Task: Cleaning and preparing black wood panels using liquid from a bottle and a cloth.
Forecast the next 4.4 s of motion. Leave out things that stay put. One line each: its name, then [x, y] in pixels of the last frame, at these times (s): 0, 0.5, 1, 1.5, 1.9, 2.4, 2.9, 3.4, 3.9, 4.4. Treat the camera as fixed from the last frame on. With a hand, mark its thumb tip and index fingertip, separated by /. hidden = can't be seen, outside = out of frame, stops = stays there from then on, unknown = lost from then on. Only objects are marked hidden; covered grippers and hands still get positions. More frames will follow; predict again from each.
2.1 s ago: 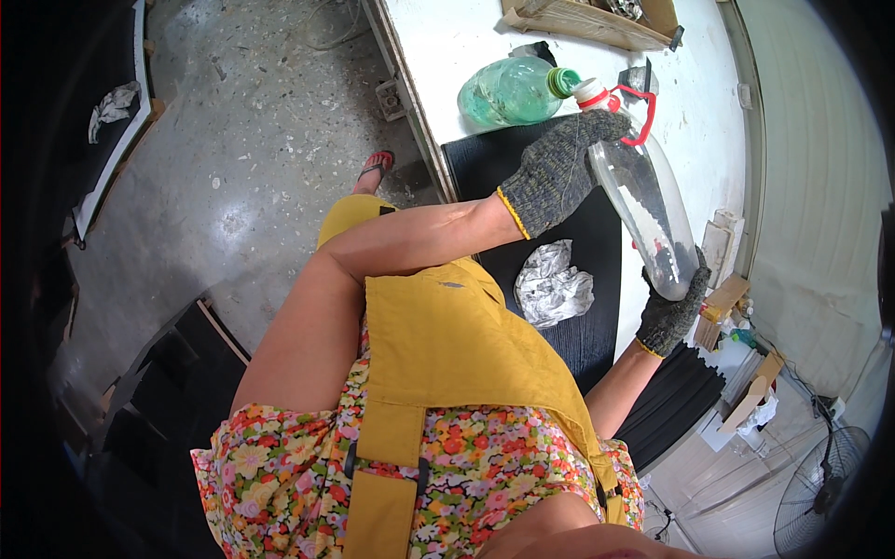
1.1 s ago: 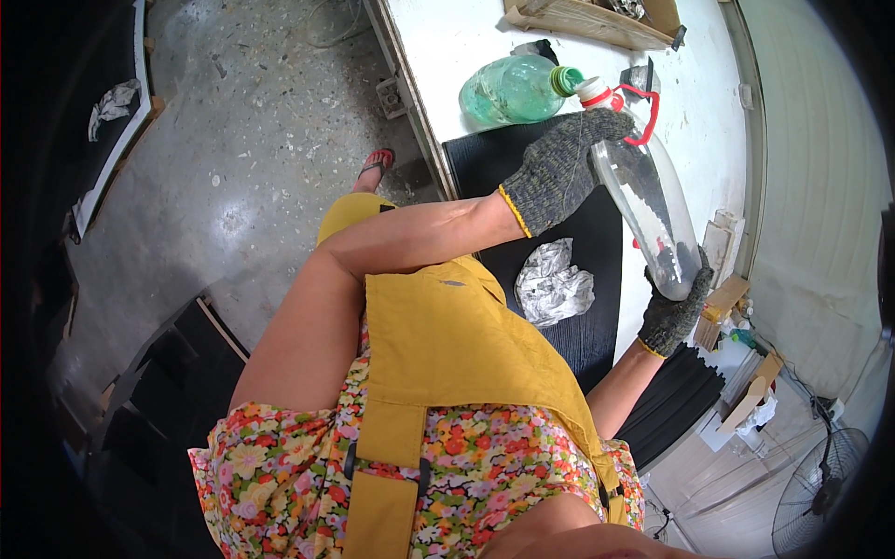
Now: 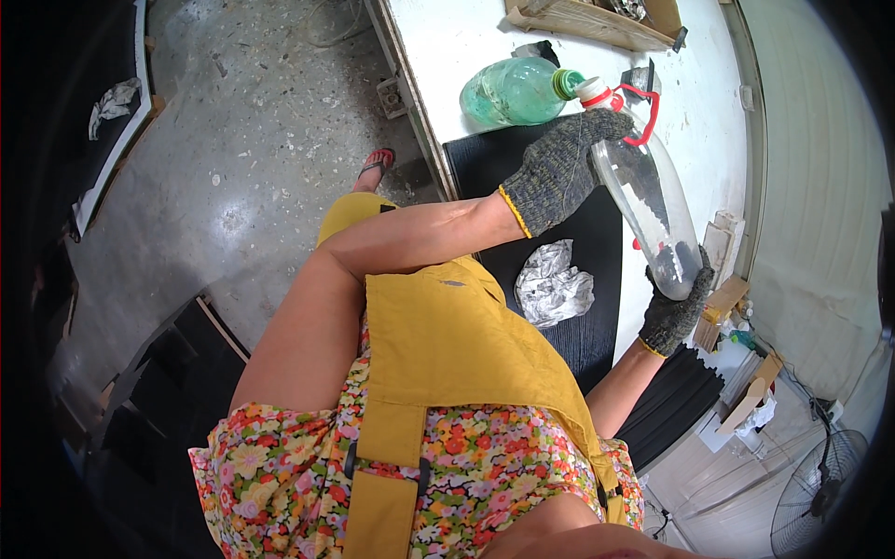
clear plastic bottle with red handle: [645, 198] [647, 198] [647, 199] [648, 199] [648, 199] [649, 198] [649, 198] [649, 198] [649, 197] [615, 186]
left hand: [602, 164]/[620, 128] [601, 160]/[619, 130] [603, 163]/[618, 131] [608, 162]/[621, 137] [609, 163]/[622, 134] [608, 164]/[618, 132] [606, 165]/[618, 134] [604, 163]/[616, 136] [602, 162]/[614, 136] [593, 148]/[608, 128]

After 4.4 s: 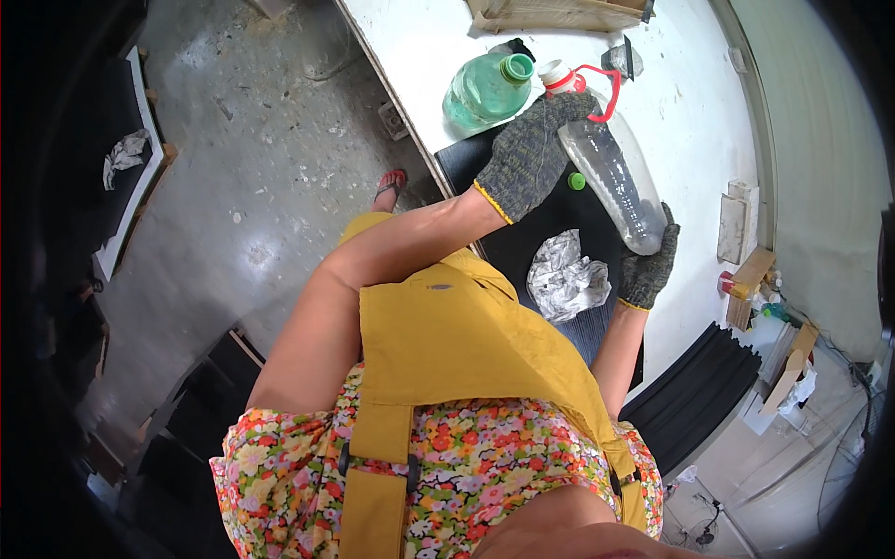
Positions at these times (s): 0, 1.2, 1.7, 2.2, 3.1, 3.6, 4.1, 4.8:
clear plastic bottle with red handle: [608, 168] [630, 164] [571, 170] [617, 196] [623, 212] [627, 215] [633, 230] [642, 229]
red bottle cap: [650, 225] [650, 225] [650, 225] [672, 223] [696, 239] [697, 241] [694, 252] [698, 253]
left hand: [573, 131]/[585, 109] [628, 215]/[636, 143] [503, 233]/[504, 193] [604, 242]/[623, 161] [607, 254]/[633, 179] [613, 240]/[636, 185] [652, 282]/[681, 221] [661, 270]/[683, 214]
right hand: [676, 230]/[662, 206] [597, 234]/[598, 210] [640, 222]/[657, 216] [664, 223]/[673, 216] [692, 262]/[702, 216] [679, 260]/[704, 213] [677, 270]/[694, 223] [682, 271]/[699, 228]

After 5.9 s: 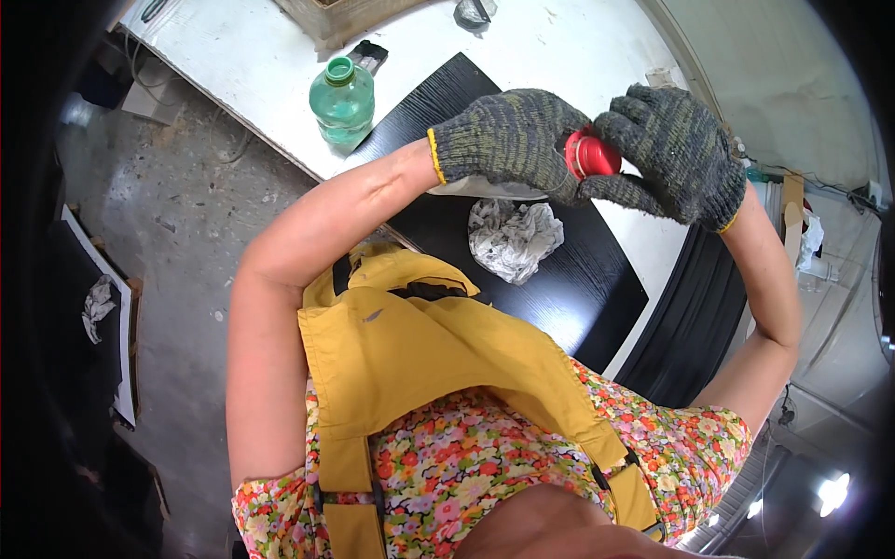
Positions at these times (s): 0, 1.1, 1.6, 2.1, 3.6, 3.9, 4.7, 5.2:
clear plastic bottle with red handle: [529, 170] [538, 165] [642, 151] [649, 138] [545, 143] stops
red bottle cap: [600, 157] [609, 183] [729, 145] [694, 127] [700, 135] stops
green bottle cap: [475, 136] [475, 136] [475, 136] [475, 136] [465, 135] [379, 60] [348, 59] [351, 128]
left hand: [581, 202]/[585, 139] [590, 219]/[582, 169] [428, 184]/[424, 128] [318, 142]/[272, 104] [379, 126]/[297, 78] [384, 104]/[340, 61] [382, 94]/[351, 60] [377, 93]/[348, 60]
right hand: [604, 175]/[592, 117] [616, 215]/[622, 159] [733, 162]/[738, 138] [681, 135]/[691, 120] [463, 141]/[466, 120] [386, 77]/[381, 42] [337, 77]/[362, 48] [350, 76]/[330, 59]

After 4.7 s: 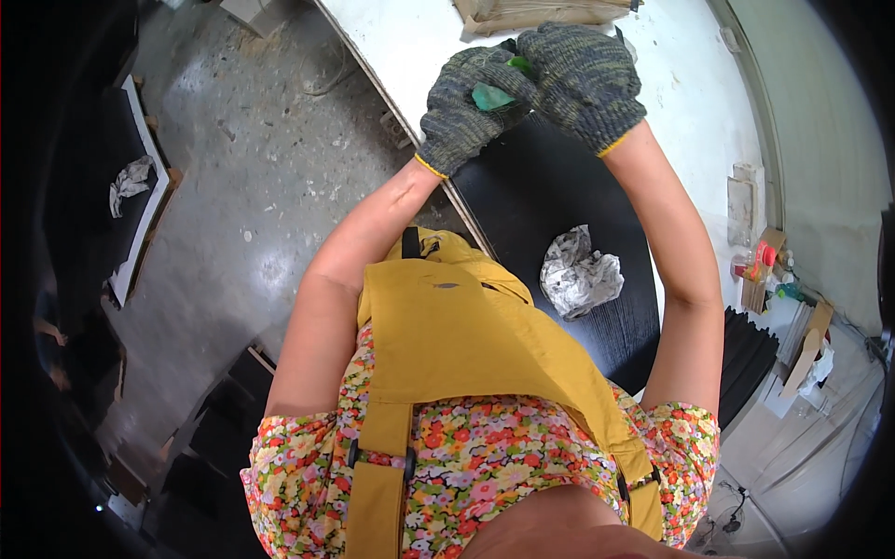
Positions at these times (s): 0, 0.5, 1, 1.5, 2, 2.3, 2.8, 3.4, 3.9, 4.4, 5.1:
green plastic bottle: [492, 94] [489, 88] [492, 85] [496, 88] [495, 88] [497, 89] [502, 95] [495, 82] [513, 96] [508, 88] [507, 88]
green bottle cap: [519, 64] [480, 124] [475, 136] [525, 67] [521, 69] [517, 77] [515, 70] [512, 61] [519, 82] [513, 81] [511, 76]
left hand: [528, 108]/[511, 62] [516, 101]/[502, 58] [515, 109]/[503, 61] [524, 104]/[498, 57] [530, 105]/[509, 57] [530, 106]/[509, 57] [532, 111]/[516, 65] [529, 97]/[509, 53] [540, 112]/[535, 66] [543, 105]/[528, 62] [536, 98]/[523, 60]
right hand: [503, 76]/[530, 58] [513, 81]/[499, 54] [488, 146]/[477, 115] [535, 65]/[516, 48] [529, 85]/[516, 49] [533, 83]/[500, 60] [518, 79]/[545, 63] [517, 74]/[519, 48] [520, 101]/[527, 68] [520, 96]/[522, 62] [519, 93]/[520, 70]

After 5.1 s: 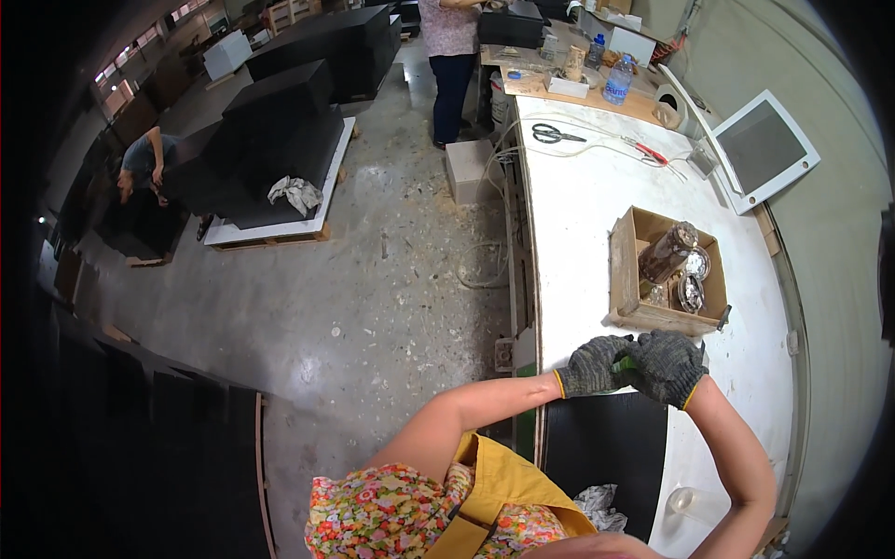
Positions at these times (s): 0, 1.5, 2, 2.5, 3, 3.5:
green plastic bottle: [618, 368] [624, 364] [624, 362] [626, 364] [601, 361] [583, 352]
green bottle cap: [628, 362] [633, 357] [631, 357] [634, 358] [613, 337] [592, 313]
crumpled stained white cloth: [598, 509] [598, 509] [598, 509] [598, 509] [598, 509] [592, 473]
left hand: [632, 380]/[636, 352] [635, 376]/[635, 353] [635, 375]/[635, 352] [634, 373]/[635, 353] [604, 384]/[602, 317] [589, 376]/[588, 329]
right hand: [627, 374]/[633, 360] [625, 367]/[645, 357] [620, 368]/[639, 360] [623, 365]/[642, 363] [588, 484]/[612, 475] [557, 474]/[591, 471]

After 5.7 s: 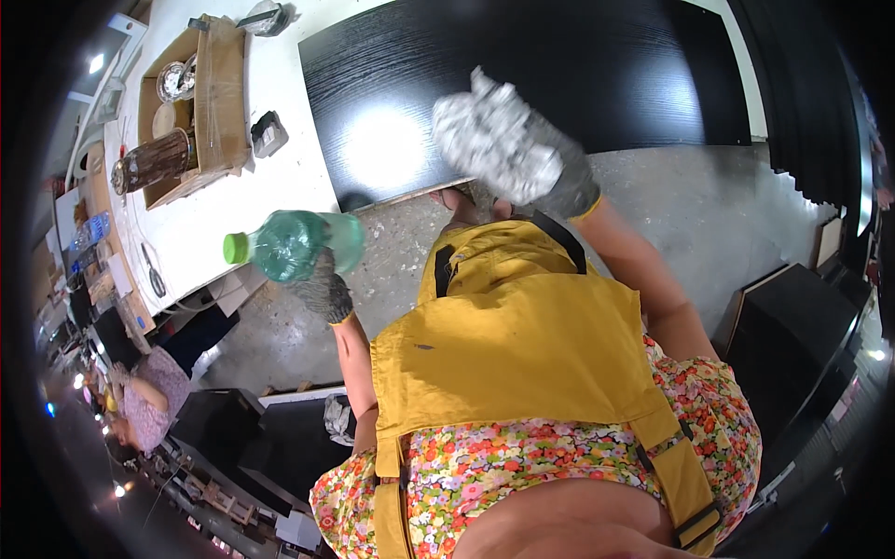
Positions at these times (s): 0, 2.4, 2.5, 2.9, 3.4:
green plastic bottle: [301, 246] [277, 196] [279, 196] stops
green bottle cap: [236, 249] [228, 213] [230, 213] [237, 208] [247, 212]
crumpled stained white cloth: [492, 137] [413, 181] [430, 182] [388, 192] [385, 131]
left hand: [318, 242]/[291, 234] [304, 191]/[266, 185] [305, 192]/[267, 185] [311, 191]/[275, 187] [319, 193]/[270, 189]
right hand: [497, 123]/[476, 104] [446, 204]/[430, 180] [438, 208]/[423, 182] [421, 207]/[400, 188] [392, 157]/[372, 131]

